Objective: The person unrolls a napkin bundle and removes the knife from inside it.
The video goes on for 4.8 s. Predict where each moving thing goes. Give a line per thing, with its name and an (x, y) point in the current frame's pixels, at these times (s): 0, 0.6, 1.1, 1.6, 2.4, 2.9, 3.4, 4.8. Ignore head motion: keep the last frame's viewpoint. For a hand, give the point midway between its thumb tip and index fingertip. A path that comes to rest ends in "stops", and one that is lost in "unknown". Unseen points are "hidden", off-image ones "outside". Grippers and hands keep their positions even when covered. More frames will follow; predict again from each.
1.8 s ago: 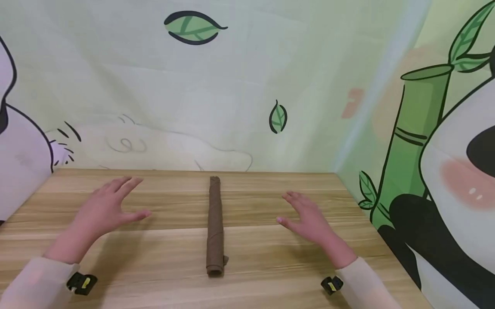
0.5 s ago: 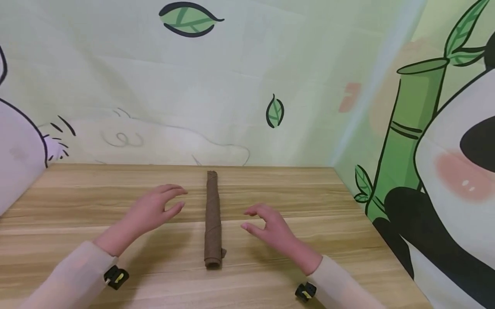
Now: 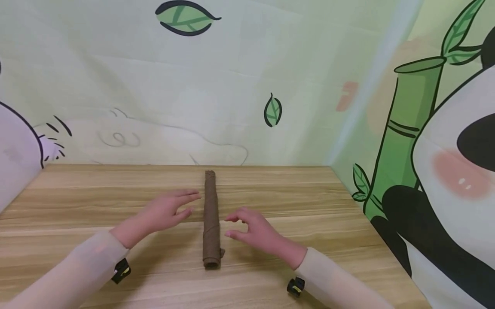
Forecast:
left hand: (199, 198) (204, 205) (209, 208) (210, 211) stops
right hand: (225, 221) (216, 223) (211, 221) (213, 222) (216, 221) stops

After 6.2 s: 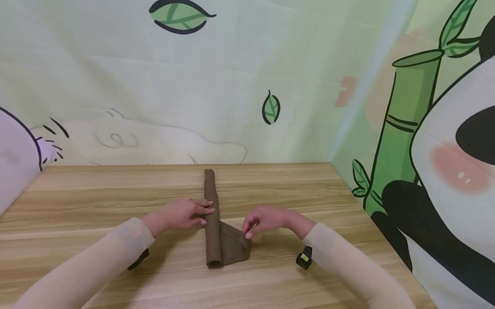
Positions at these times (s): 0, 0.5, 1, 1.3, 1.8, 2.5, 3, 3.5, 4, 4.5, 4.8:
left hand: (211, 211) (211, 211) (210, 211) (212, 220) (220, 248) (218, 250) (219, 248) (215, 247) (208, 249) (225, 252) (224, 252)
right hand: (243, 230) (256, 239) (260, 244) (251, 234) (228, 234) (231, 237) (237, 235) (243, 234) (248, 233) (232, 228) (233, 230)

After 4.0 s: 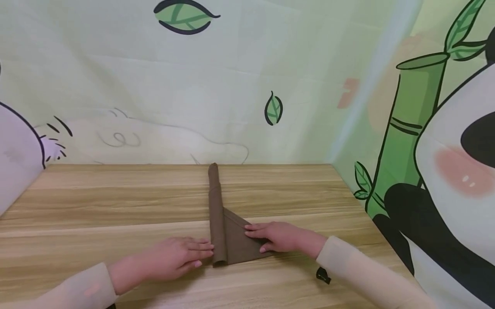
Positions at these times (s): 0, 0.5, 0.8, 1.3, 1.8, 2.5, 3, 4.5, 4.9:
brown cloth napkin: (224, 227) (221, 225) (222, 225) (227, 226) (230, 227) (227, 226) (226, 225) (235, 226) (230, 220)
left hand: (210, 249) (227, 252) (226, 253) (222, 251) (212, 249) (224, 250) (224, 251) (217, 248) (225, 247)
right hand: (249, 234) (233, 229) (234, 230) (241, 230) (247, 229) (236, 225) (233, 227) (247, 224) unknown

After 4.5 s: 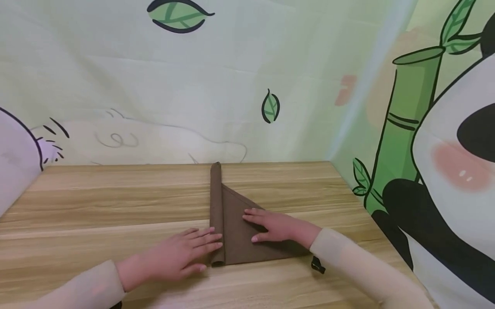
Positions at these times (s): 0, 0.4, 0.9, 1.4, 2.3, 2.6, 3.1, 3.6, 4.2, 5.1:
left hand: (215, 247) (223, 246) (219, 249) (214, 253) (208, 246) (216, 242) (221, 250) (218, 249) (208, 251) (225, 254)

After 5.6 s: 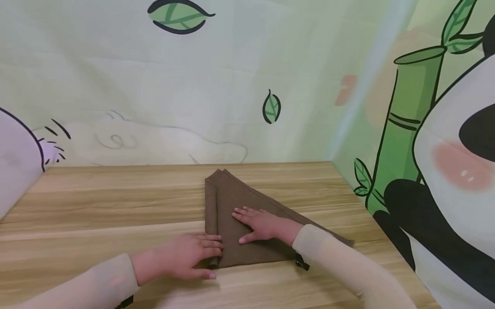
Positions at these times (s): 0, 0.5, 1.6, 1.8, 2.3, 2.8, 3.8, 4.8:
brown cloth napkin: (234, 223) (233, 224) (234, 223) (237, 200) stops
left hand: (219, 255) (213, 252) (215, 247) (217, 250) (210, 249) (197, 247) (206, 248) (191, 249)

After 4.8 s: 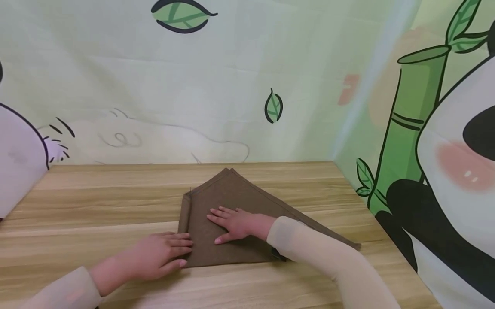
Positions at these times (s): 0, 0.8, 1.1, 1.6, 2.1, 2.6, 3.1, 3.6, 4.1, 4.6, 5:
iridescent purple table knife: hidden (183, 198) (182, 198) (180, 199) (171, 205) (171, 205) (170, 205) (166, 212) (159, 213) stops
left hand: (192, 247) (187, 245) (191, 247) (184, 246) (166, 243) (172, 243) (171, 245) (165, 243) (154, 243) (161, 246) (156, 245)

